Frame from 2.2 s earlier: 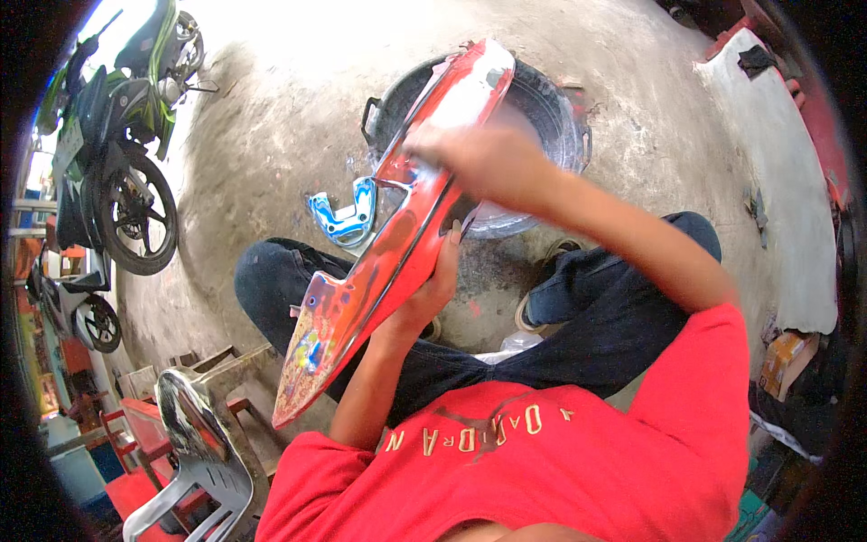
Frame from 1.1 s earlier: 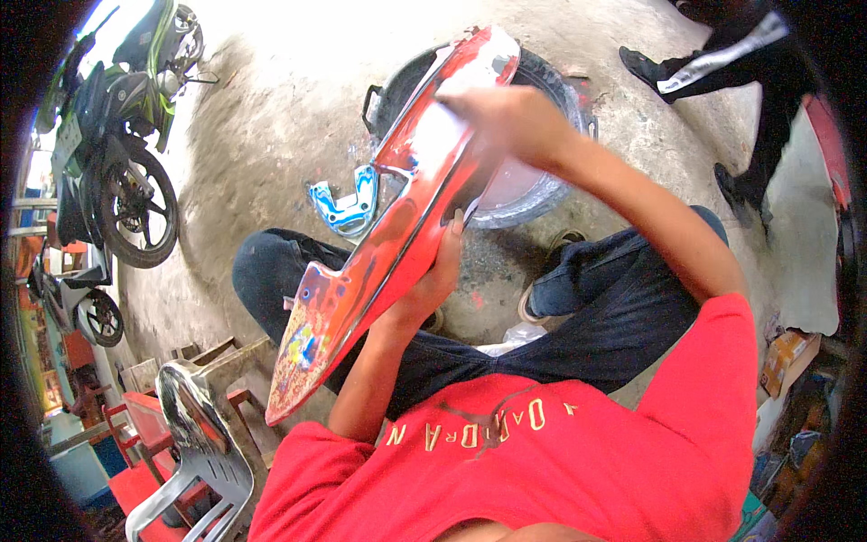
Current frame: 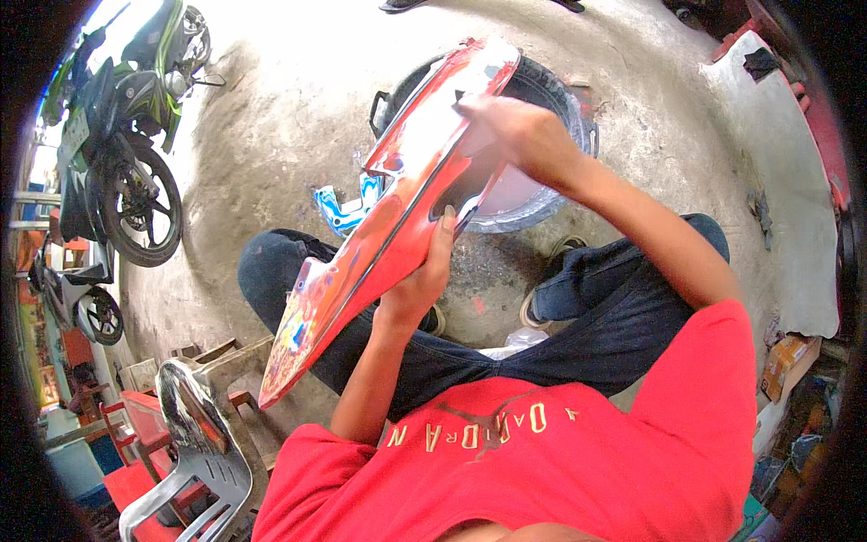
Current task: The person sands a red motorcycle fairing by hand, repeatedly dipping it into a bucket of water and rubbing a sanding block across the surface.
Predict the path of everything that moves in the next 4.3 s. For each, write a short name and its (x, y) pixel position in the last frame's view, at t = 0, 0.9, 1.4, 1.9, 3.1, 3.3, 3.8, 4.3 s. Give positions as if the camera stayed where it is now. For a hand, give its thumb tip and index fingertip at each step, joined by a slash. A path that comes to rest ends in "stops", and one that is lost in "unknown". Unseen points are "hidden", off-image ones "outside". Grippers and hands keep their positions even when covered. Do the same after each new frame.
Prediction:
red motorcycle fairing: (397, 217) (392, 216) (392, 214) (394, 212) (376, 208) (415, 183) (382, 208) (385, 211)
small dark sanding pad: (462, 100) (438, 128) (454, 114) (453, 102) (525, 178) (529, 184) (491, 63) (423, 161)
left hand: (449, 226)/(440, 215) (449, 223)/(438, 200) (445, 220)/(431, 205) (447, 227)/(435, 206) (426, 220)/(419, 205) (467, 197)/(459, 181) (443, 207)/(429, 186) (439, 218)/(422, 196)
right hand: (481, 133)/(459, 101) (466, 163)/(440, 135) (471, 145)/(449, 115) (476, 127)/(451, 104) (485, 204)/(486, 199) (515, 168)/(519, 167) (505, 74)/(490, 65) (449, 182)/(414, 148)

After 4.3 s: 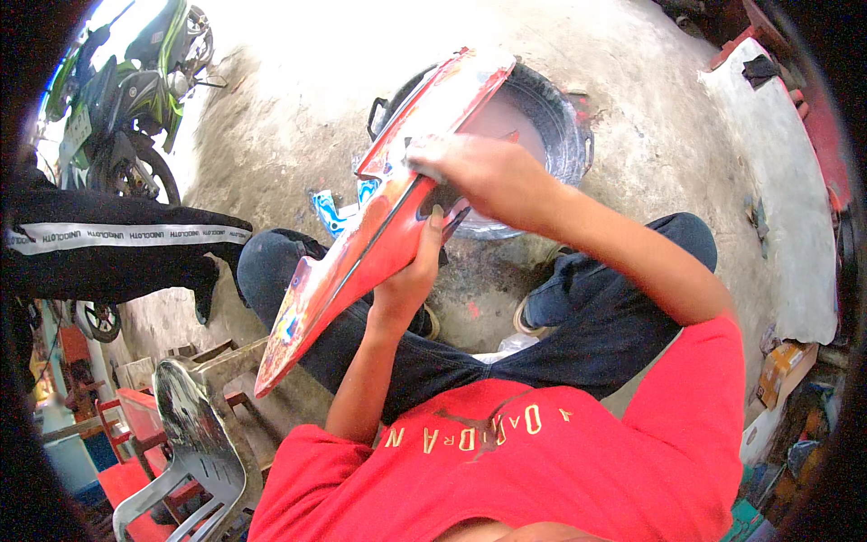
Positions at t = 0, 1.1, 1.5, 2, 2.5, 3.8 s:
small dark sanding pad: (421, 165) (449, 121) (427, 154) hidden hidden (443, 127)
left hand: (436, 221)/(420, 199) (444, 225)/(423, 202) (438, 215)/(428, 197) (439, 214)/(433, 204) (443, 214)/(437, 202) (442, 219)/(429, 205)
right hand: (447, 187)/(413, 152) (466, 154)/(445, 131) (459, 162)/(433, 139) (527, 133)/(530, 132) (479, 196)/(480, 193) (473, 153)/(448, 129)

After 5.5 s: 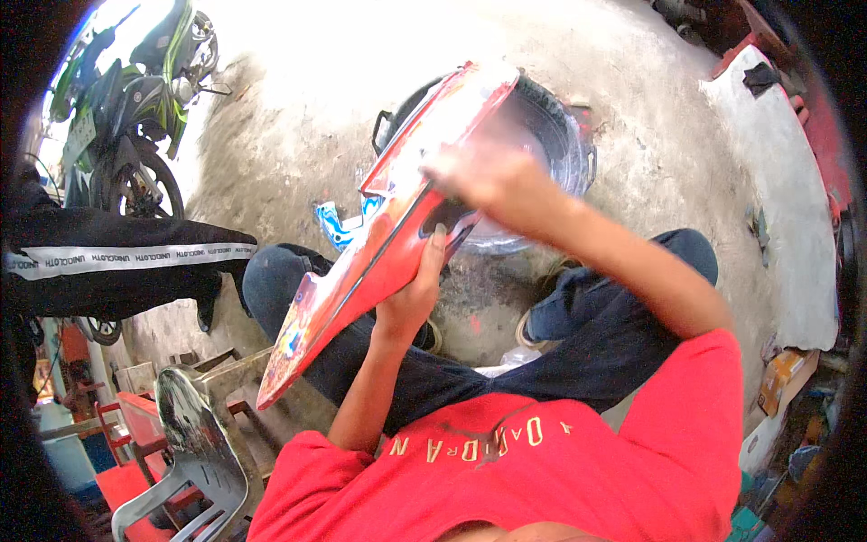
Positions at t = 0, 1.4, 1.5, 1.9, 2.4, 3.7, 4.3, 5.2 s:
small dark sanding pad: (431, 172) (452, 135) (424, 198) (452, 138) (453, 136) (458, 135) (431, 171) (446, 161)
right hand: (458, 191)/(436, 160) (469, 166)/(448, 140) (457, 187)/(436, 160) (470, 171)/(448, 142) (468, 168)/(446, 143) (473, 170)/(450, 147) (457, 190)/(433, 161) (469, 175)/(450, 146)

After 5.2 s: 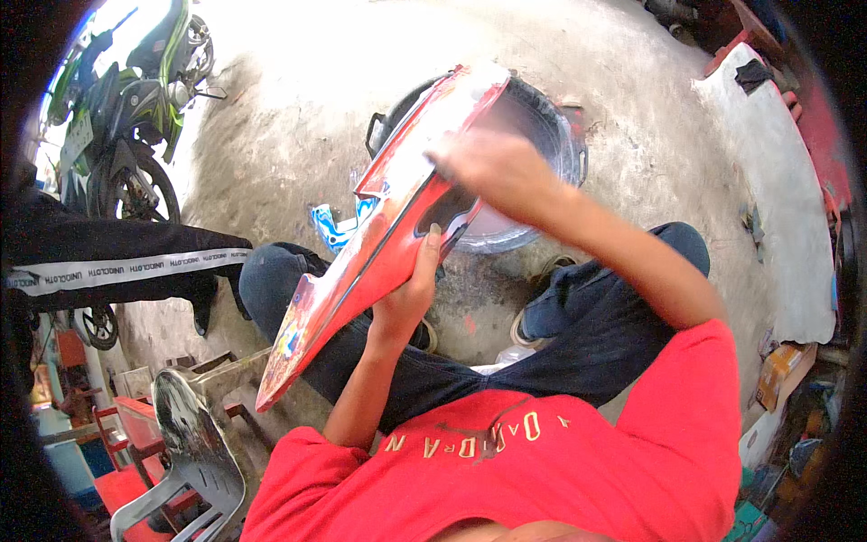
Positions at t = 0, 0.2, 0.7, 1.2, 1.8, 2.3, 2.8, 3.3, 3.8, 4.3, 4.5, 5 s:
red motorcycle fairing: (383, 232) (383, 232) (384, 233) (381, 234) (385, 234) (377, 236) (371, 228) (366, 219) (373, 216) (378, 242) (392, 247) (404, 243)
small dark sanding pad: (436, 161) (420, 181) (421, 179) (413, 195) (420, 184) (414, 184) (522, 98) (541, 114) (560, 131) (404, 208) (413, 188) (449, 158)
left hand: (436, 243)/(413, 220) (434, 244)/(414, 223) (433, 244)/(417, 222) (435, 240)/(418, 215) (436, 241)/(426, 214) (432, 240)/(417, 217) (424, 225)/(409, 201) (409, 224)/(403, 218) (430, 215)/(421, 203) (448, 229)/(434, 202) (456, 235)/(442, 201) (454, 238)/(446, 212)
right hand: (459, 174)/(440, 146) (445, 192)/(420, 159) (453, 180)/(428, 156) (445, 187)/(418, 165) (447, 197)/(418, 168) (438, 192)/(412, 168) (516, 99)/(518, 99) (471, 210)/(476, 209) (540, 135)/(555, 139) (441, 221)/(405, 193) (453, 218)/(422, 189) (485, 190)/(455, 164)

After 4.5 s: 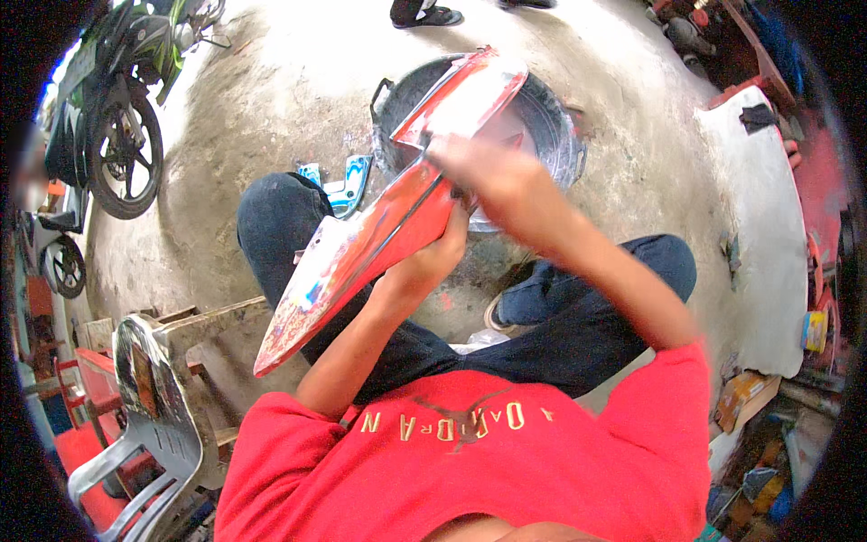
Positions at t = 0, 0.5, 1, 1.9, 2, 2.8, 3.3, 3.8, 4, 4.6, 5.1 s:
small dark sanding pad: (431, 145) (470, 124) (454, 136) (480, 117) (495, 102) (452, 123) (447, 132) (484, 97) (469, 105) (489, 90) (459, 115)
left hand: (464, 199)/(458, 163) (460, 203)/(458, 176) (463, 200)/(457, 167) (473, 207)/(460, 165) (474, 195)/(463, 157) (456, 202)/(444, 169) (453, 200)/(441, 164) (453, 205)/(443, 176) (453, 205)/(441, 173) (451, 198)/(438, 167) (436, 200)/(426, 181)
right hand: (465, 182)/(441, 147) (500, 161)/(475, 130) (485, 177)/(459, 145) (501, 145)/(481, 118) (515, 135)/(496, 111) (484, 138)/(465, 113) (478, 155)/(454, 127) (498, 127)/(478, 102) (490, 132)/(472, 104) (504, 116)/(491, 90) (482, 142)/(461, 116)

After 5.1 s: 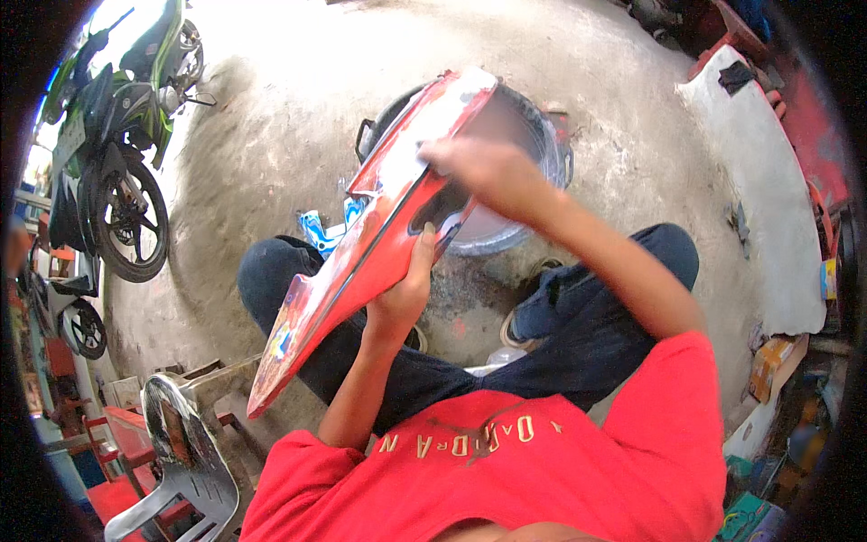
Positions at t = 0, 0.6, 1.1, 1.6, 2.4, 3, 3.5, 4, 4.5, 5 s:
small dark sanding pad: (427, 153) (440, 134) (405, 173) (426, 152) (423, 154) (391, 194) (456, 125) (446, 135) (405, 204) (416, 179)
left hand: (421, 237)/(409, 221) (433, 241)/(408, 212) (428, 239)/(399, 207) (426, 238)/(403, 209) (431, 237)/(411, 205) (420, 242)/(393, 216) (425, 240)/(407, 215) (435, 242)/(423, 217) (440, 237)/(426, 214) (443, 243)/(423, 212)
right hand: (453, 174)/(429, 154) (460, 156)/(434, 132) (453, 182)/(420, 156) (454, 170)/(425, 151) (454, 177)/(427, 155) (429, 209)/(398, 191) (472, 149)/(452, 124) (471, 159)/(447, 135) (442, 214)/(410, 187) (440, 205)/(421, 176)

